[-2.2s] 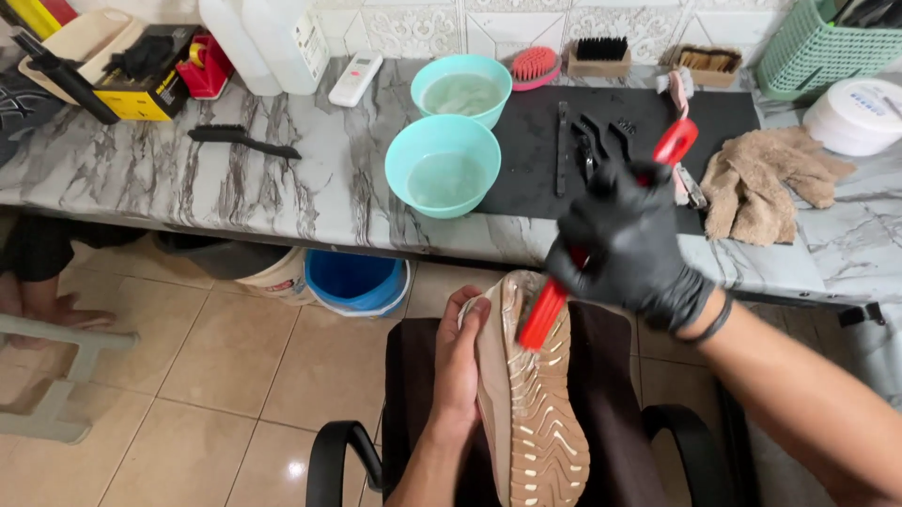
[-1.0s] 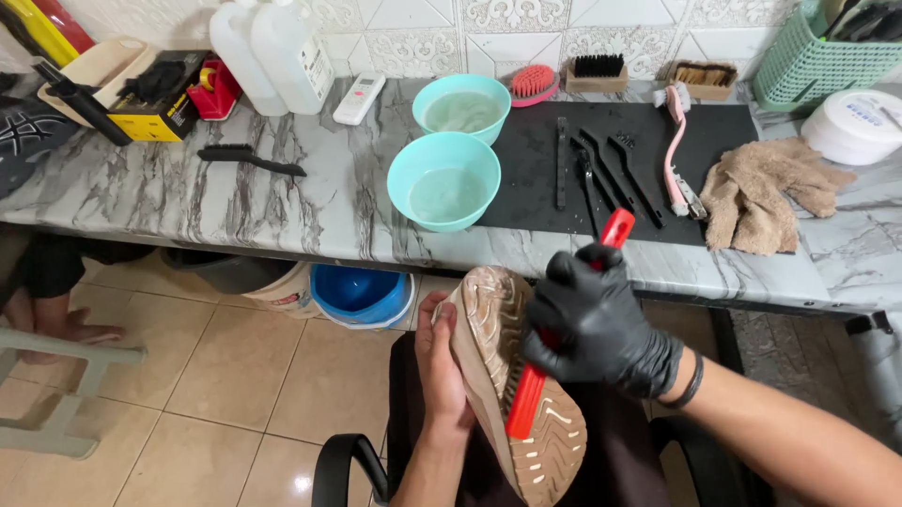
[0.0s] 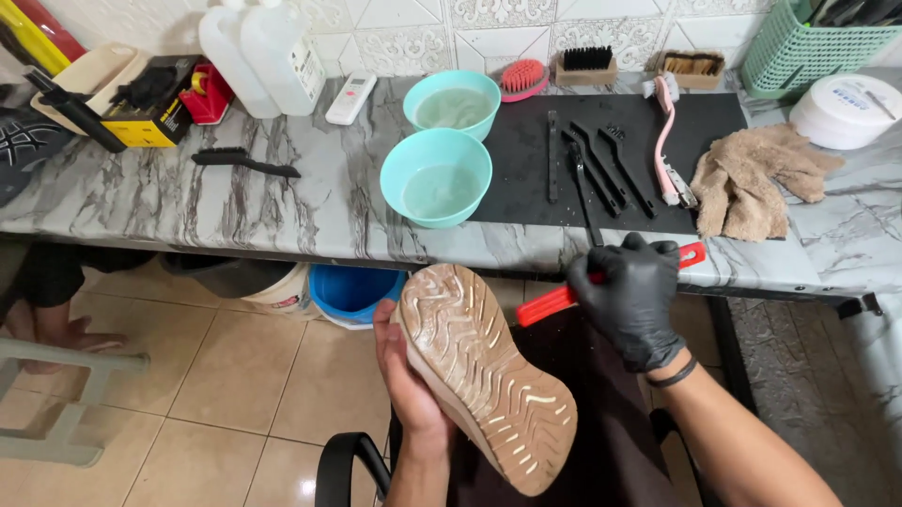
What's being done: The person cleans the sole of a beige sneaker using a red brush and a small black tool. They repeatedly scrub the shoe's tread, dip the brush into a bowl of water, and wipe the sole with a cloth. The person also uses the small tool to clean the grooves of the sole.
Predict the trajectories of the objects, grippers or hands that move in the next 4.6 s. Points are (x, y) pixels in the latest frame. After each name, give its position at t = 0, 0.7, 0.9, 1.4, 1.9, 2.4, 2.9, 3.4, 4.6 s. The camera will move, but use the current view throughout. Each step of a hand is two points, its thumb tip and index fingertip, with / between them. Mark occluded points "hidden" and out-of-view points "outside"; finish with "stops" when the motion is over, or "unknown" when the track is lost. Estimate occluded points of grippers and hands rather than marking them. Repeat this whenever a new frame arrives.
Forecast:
beige sneaker with tan sole: (482, 377) (474, 376) (476, 375) (513, 402) (503, 380) (505, 388) (494, 382) (483, 365) (464, 354)
red long-handled brush: (612, 282) (533, 177) (533, 177) (533, 177) (533, 177) (533, 177) (533, 177) (520, 166) (476, 148)
tan cloth: (757, 177) (757, 177) (753, 163) (531, 307) (584, 326) (550, 283) (711, 165) (743, 186) (743, 186)
left hand: (393, 335)/(396, 311) (396, 335)/(400, 315) (400, 317)/(407, 303) (468, 302)/(458, 290) (443, 312)/(436, 299) (469, 333)/(457, 309) (441, 335)/(442, 302) (434, 322)/(429, 302) (419, 327)/(410, 309)
right hand: (577, 267)/(581, 286) (610, 158)/(631, 140) (731, 176)/(733, 153) (545, 346)/(543, 292) (587, 365)/(576, 332) (570, 312)/(544, 278) (724, 161)/(722, 124) (529, 184)/(556, 185) (499, 162)/(494, 146)

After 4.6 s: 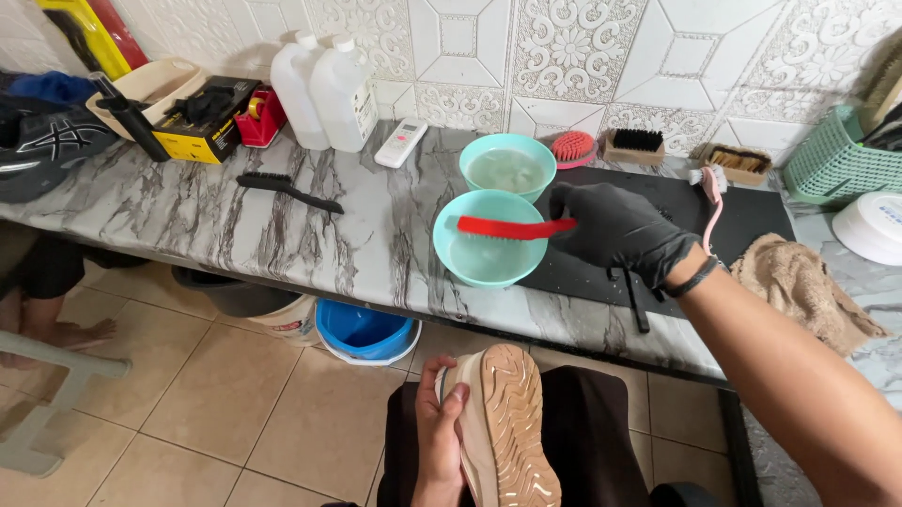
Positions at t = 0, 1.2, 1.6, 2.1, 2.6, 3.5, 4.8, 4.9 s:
beige sneaker with tan sole: (505, 427) (571, 478) (567, 481) (568, 474) (575, 491) stops
red long-handled brush: (561, 227) (715, 360) (741, 337) (713, 386) (724, 391) (748, 360) (721, 394) (754, 354)
left hand: (461, 390)/(450, 368) (523, 405)/(519, 374) (516, 400)/(513, 373) (521, 394)/(518, 372) (537, 415)/(528, 386) (562, 418)/(545, 390) (543, 402)/(533, 381) (542, 403)/(535, 382)
right hand: (563, 233)/(559, 216) (648, 336)/(651, 310) (657, 326)/(679, 328) (643, 361)/(669, 373) (655, 356)/(674, 359) (654, 342)/(677, 354) (634, 370)/(660, 374) (654, 331)/(680, 346)

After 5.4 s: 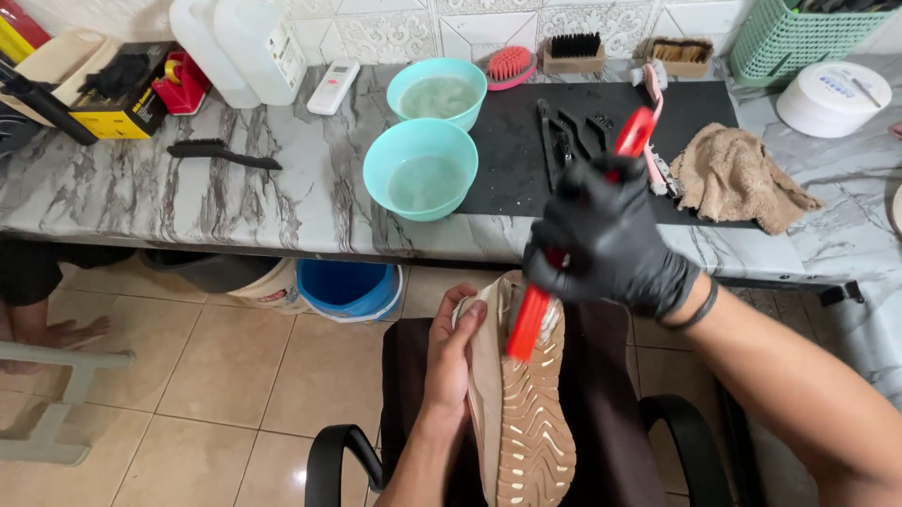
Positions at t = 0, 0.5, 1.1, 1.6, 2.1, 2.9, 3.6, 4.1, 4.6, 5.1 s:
beige sneaker with tan sole: (521, 394) (506, 380) (505, 378) (501, 365) (502, 361) (488, 377) (480, 340) (469, 337) (474, 365) (503, 383)
red long-handled brush: (578, 234) (559, 298) (582, 278) (585, 298) (590, 300) (628, 261) (495, 73) (475, 65) (477, 144) (594, 329)
left hand: (481, 304)/(474, 292) (450, 301)/(445, 291) (438, 314)/(430, 294) (440, 317)/(427, 299) (457, 324)/(436, 305) (411, 321)/(414, 297) (441, 324)/(432, 310) (430, 320)/(423, 308) (416, 327)/(410, 311) (442, 322)/(430, 307)
right hand: (531, 257)/(568, 256) (522, 289)/(559, 294) (558, 262)/(564, 268) (571, 267)/(571, 303) (579, 259)/(590, 306) (617, 217)/(630, 266) (495, 85)/(482, 76) (476, 78)/(459, 68) (479, 155)/(456, 139) (589, 310)/(567, 320)

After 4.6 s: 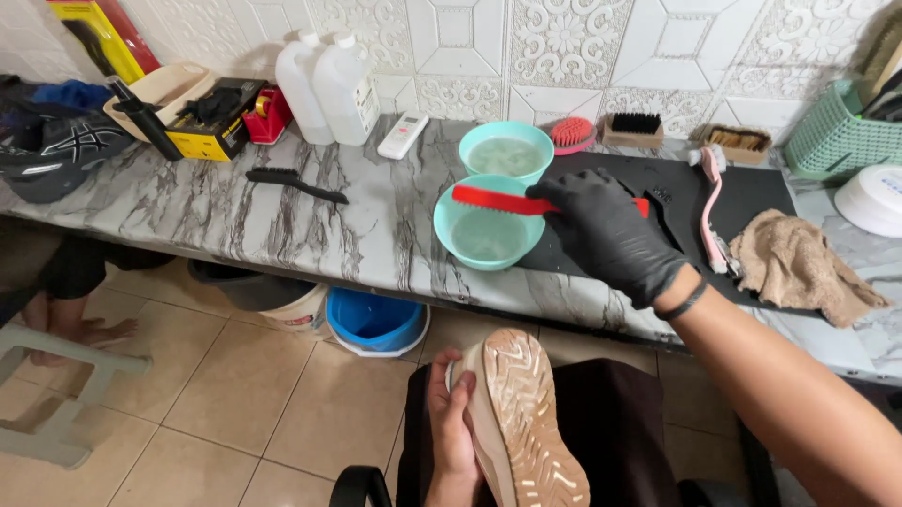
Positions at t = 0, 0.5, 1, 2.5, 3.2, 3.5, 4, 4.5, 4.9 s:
beige sneaker with tan sole: (521, 422) (554, 446) (560, 438) (540, 427) (544, 458) (546, 450) (555, 455) (556, 467) (564, 458)
red long-handled brush: (550, 206) (661, 405) (653, 400) (661, 383) (684, 355) (691, 346) (657, 383) (694, 357) (660, 378)
left hand: (466, 375)/(460, 358) (498, 374)/(484, 356) (508, 370)/(489, 361) (470, 363)/(458, 351) (472, 373)/(472, 356) (475, 366)/(477, 353) (497, 373)/(490, 354) (497, 378)/(496, 358) (532, 391)/(512, 368)
right hand: (550, 216)/(530, 199) (644, 381)/(619, 388) (629, 372)/(640, 407) (623, 364)/(627, 395) (646, 329)/(639, 343) (650, 323)/(643, 344) (631, 343)/(634, 371) (658, 317)/(657, 347) (636, 332)/(634, 361)

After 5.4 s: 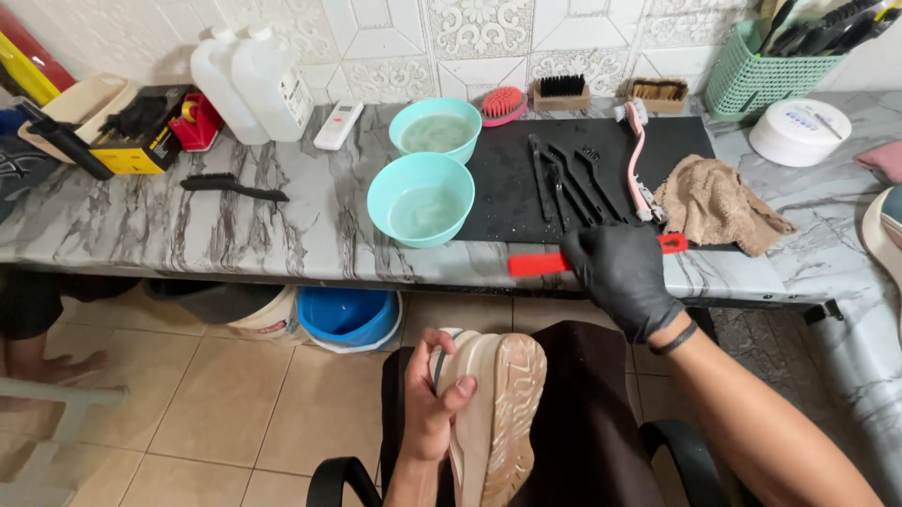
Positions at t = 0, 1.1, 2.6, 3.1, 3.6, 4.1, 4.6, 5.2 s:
beige sneaker with tan sole: (493, 415) (512, 390) (497, 412) (486, 401) (472, 390) (490, 412) (487, 387) (476, 359)
red long-handled brush: (598, 255) (512, 210) stops
tan cloth: (719, 204) (610, 334) (559, 327) (511, 355) (512, 401) (540, 331) (727, 210) (727, 210)
small black detail brush: (560, 201) (560, 201) (560, 201) (560, 201) (560, 201) (560, 201) (560, 201) (464, 110)
left hand: (468, 379)/(449, 353) (465, 331)/(449, 317) (439, 347)/(444, 337) (414, 336)/(431, 319) (398, 342)/(416, 319) (428, 368)/(442, 335) (422, 348)/(431, 331) (420, 344)/(435, 334)
right hand: (569, 235)/(581, 257) (640, 336)/(649, 295) (570, 317)/(549, 292) (547, 408)/(530, 372) (521, 429)/(497, 406) (563, 360)/(548, 324) (617, 188)/(617, 184) (496, 123)/(482, 116)

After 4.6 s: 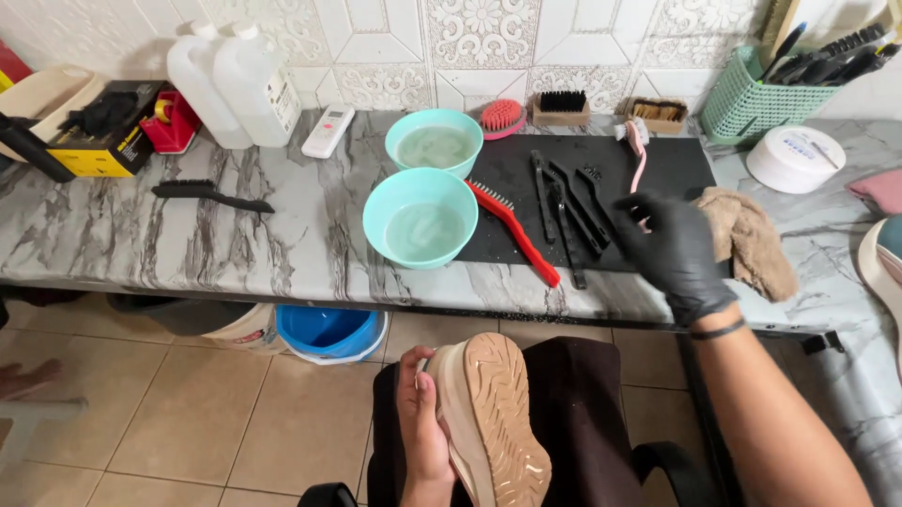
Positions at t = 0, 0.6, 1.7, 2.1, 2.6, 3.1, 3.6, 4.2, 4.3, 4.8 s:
beige sneaker with tan sole: (490, 420) (475, 385) (494, 468) (523, 490) (531, 490) (517, 484) (513, 486) (518, 481) stops
small black detail brush: (567, 237) (477, 128) (590, 358) (645, 379) (615, 350) (630, 334) (620, 352) (634, 350) (601, 399) (598, 395)
left hand: (423, 377)/(431, 357) (416, 369)/(431, 356) (444, 424)/(427, 388) (491, 432)/(469, 395) (501, 426)/(487, 398) (494, 428)/(471, 401) (491, 450)/(460, 418) (482, 426)/(460, 403) (485, 425)/(463, 403) (477, 413)/(459, 396)
right hand: (624, 213)/(624, 208) (501, 138)/(486, 130) (571, 341)/(570, 337) (583, 399)/(568, 391) (582, 367)/(562, 361) (577, 357)/(577, 351) (572, 365)/(562, 357) (568, 385)/(555, 374) (560, 410)/(542, 396) (557, 401)/(542, 389)

